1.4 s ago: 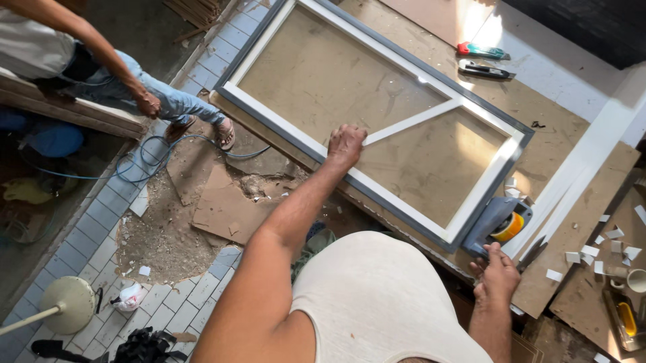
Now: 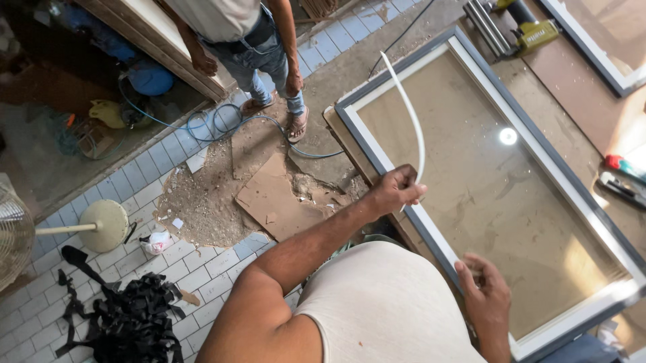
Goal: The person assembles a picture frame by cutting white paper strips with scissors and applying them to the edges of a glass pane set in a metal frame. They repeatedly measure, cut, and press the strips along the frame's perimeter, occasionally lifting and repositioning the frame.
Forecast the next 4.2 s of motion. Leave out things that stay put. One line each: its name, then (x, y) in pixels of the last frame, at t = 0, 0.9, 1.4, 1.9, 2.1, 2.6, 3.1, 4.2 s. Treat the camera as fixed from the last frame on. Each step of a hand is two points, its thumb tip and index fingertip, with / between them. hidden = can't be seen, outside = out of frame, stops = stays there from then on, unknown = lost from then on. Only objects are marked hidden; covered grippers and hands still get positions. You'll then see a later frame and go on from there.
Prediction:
white paper strip: (415, 121) (480, 74) (409, 71) (403, 74) (401, 69) (393, 75) (391, 84) (393, 94)
left hand: (427, 188)/(417, 187) (401, 121)/(401, 109) (358, 103)/(363, 104) (354, 100)/(355, 103) (352, 96)/(353, 98) (357, 92)/(365, 85) (363, 101)/(380, 97) (354, 121)/(378, 106)
right hand: (462, 271)/(467, 268) (436, 97)/(470, 105) (393, 83)/(412, 94) (387, 84)/(411, 87) (380, 85)/(409, 87) (376, 84)/(407, 88) (386, 107)/(401, 115) (352, 122)/(362, 131)

